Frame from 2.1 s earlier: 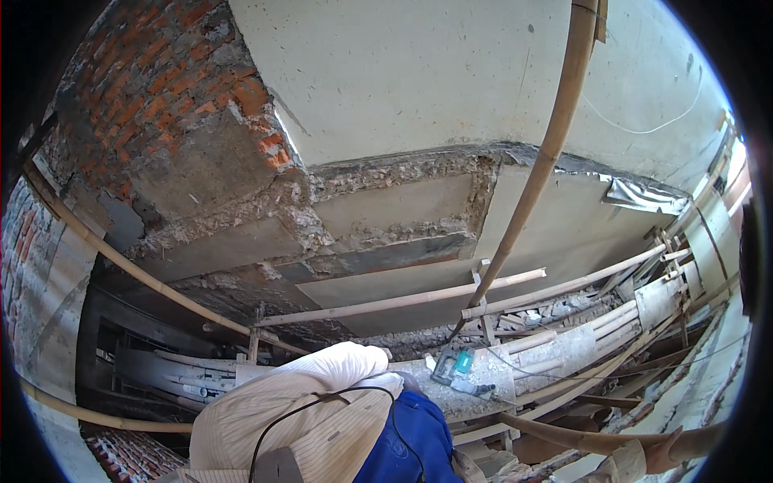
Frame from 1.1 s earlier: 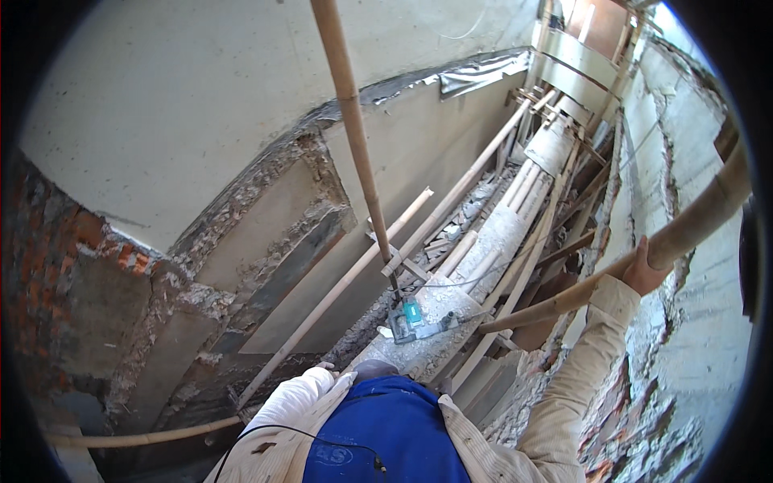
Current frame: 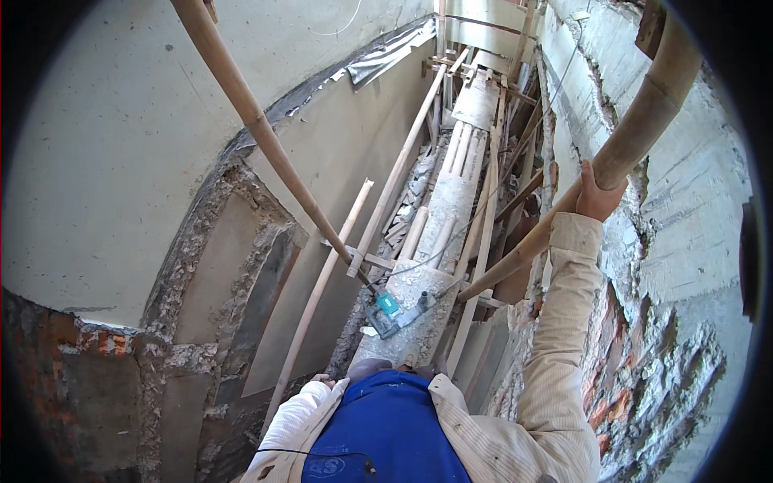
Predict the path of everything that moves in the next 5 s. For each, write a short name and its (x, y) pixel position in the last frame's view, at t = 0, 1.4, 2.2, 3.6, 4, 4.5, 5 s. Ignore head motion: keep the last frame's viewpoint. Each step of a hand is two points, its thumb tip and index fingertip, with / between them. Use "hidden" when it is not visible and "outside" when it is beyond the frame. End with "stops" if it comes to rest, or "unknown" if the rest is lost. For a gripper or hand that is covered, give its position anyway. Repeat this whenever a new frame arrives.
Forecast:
left hand: (335, 383)/(328, 377) (333, 377)/(327, 370) (335, 379)/(326, 372) (325, 366)/(331, 372) (329, 368)/(330, 369) (335, 371)/(332, 366) (333, 377)/(329, 372)
right hand: (585, 159)/(612, 164) (584, 159)/(610, 164) (584, 159)/(612, 164) (574, 165)/(604, 174) (574, 165)/(605, 173) (574, 165)/(604, 173) (542, 228)/(564, 238)

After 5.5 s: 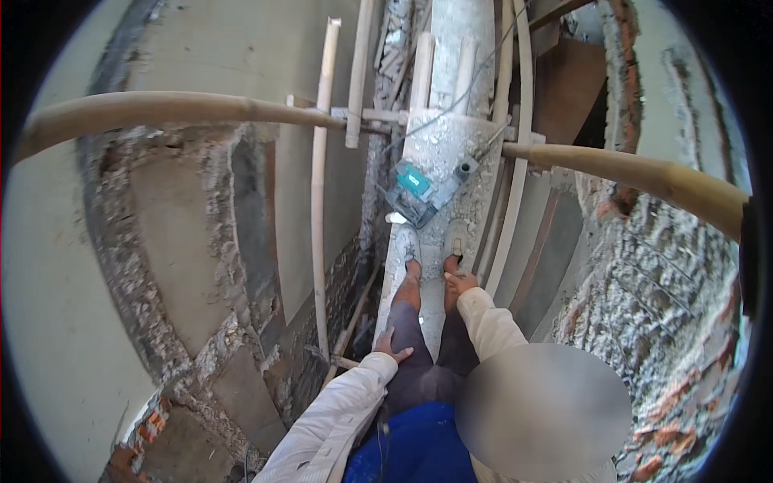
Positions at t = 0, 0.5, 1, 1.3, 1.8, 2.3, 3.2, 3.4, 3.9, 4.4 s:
teal and gray demolition hammer: (425, 193) (425, 193) (424, 192) (442, 202) (488, 236) (513, 203) (512, 343) (513, 392) (529, 418) (527, 423)
left hand: (410, 350)/(391, 327) (413, 340)/(399, 318) (411, 343)/(398, 322) (410, 341)/(398, 322) (414, 339)/(398, 319) (391, 343)/(379, 335) (402, 289)/(398, 268) (466, 343)/(468, 320) (507, 422)/(513, 397) (505, 424)/(516, 399)
right hand: (444, 273)/(449, 275) (421, 230)/(425, 235) (421, 219)/(421, 226) (435, 232)/(450, 233) (502, 263)/(523, 259) (521, 201)/(540, 187) (507, 321)/(504, 321) (493, 372)/(498, 364) (499, 392)/(507, 388) (501, 403)/(511, 394)

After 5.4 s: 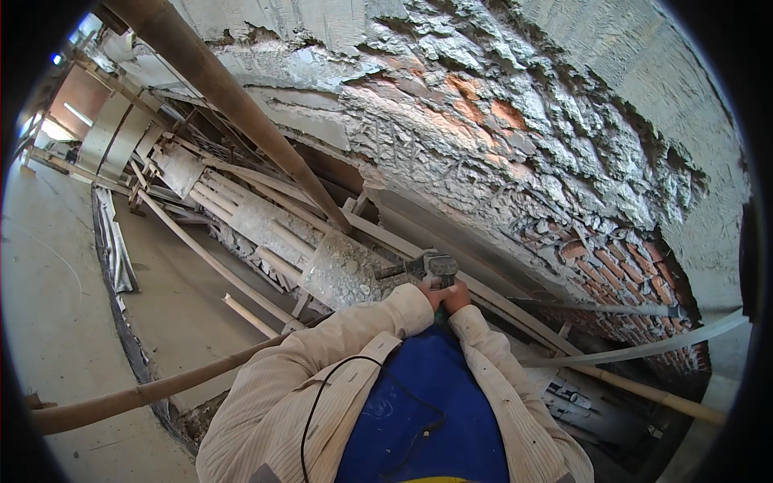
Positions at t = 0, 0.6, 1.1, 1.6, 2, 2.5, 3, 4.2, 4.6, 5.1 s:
teal and gray demolition hammer: (437, 273) (434, 276) (436, 283) (442, 310) (449, 303) (406, 279) (405, 271) (436, 296) (434, 302) (444, 310)
left hand: (453, 290)/(442, 282) (445, 296)/(436, 286) (420, 301)/(424, 288) (376, 283)/(385, 282) (371, 261)/(374, 263) (346, 216)/(352, 220) (340, 205)/(348, 215) (400, 272)/(405, 274) (397, 279)/(404, 283) (410, 280)/(397, 279)
right hand: (434, 287)/(435, 284) (428, 290)/(433, 285) (434, 301)/(437, 293) (448, 339)/(446, 328) (474, 336)/(470, 313) (429, 316)/(426, 311) (431, 305)/(418, 305) (429, 309)/(426, 284) (412, 290)/(413, 272) (413, 287)/(416, 280)

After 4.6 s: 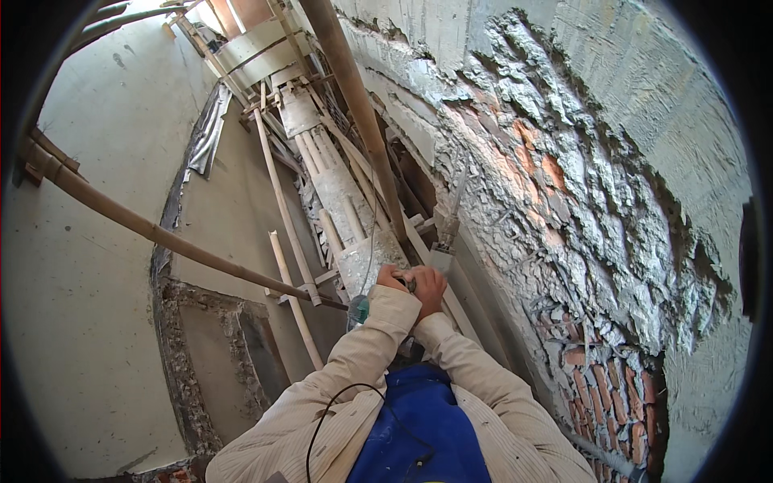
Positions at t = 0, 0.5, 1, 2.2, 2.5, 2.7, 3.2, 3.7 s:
teal and gray demolition hammer: (413, 308) (416, 318) (418, 331) (424, 340) (425, 341) (425, 343) (425, 345) (420, 334)
left hand: (395, 268)/(399, 276) (403, 273)/(393, 266) (390, 265)/(393, 272) (402, 274)/(403, 282) (405, 272)/(404, 280) (405, 276)/(403, 286) (406, 284)/(403, 293) (370, 330)/(367, 329)
right hand: (402, 287)/(412, 273) (402, 281)/(408, 277) (406, 285)/(409, 279) (417, 297)/(415, 287) (416, 298)/(416, 286) (413, 303)/(416, 289) (412, 311)/(415, 297) (422, 311)/(427, 305)

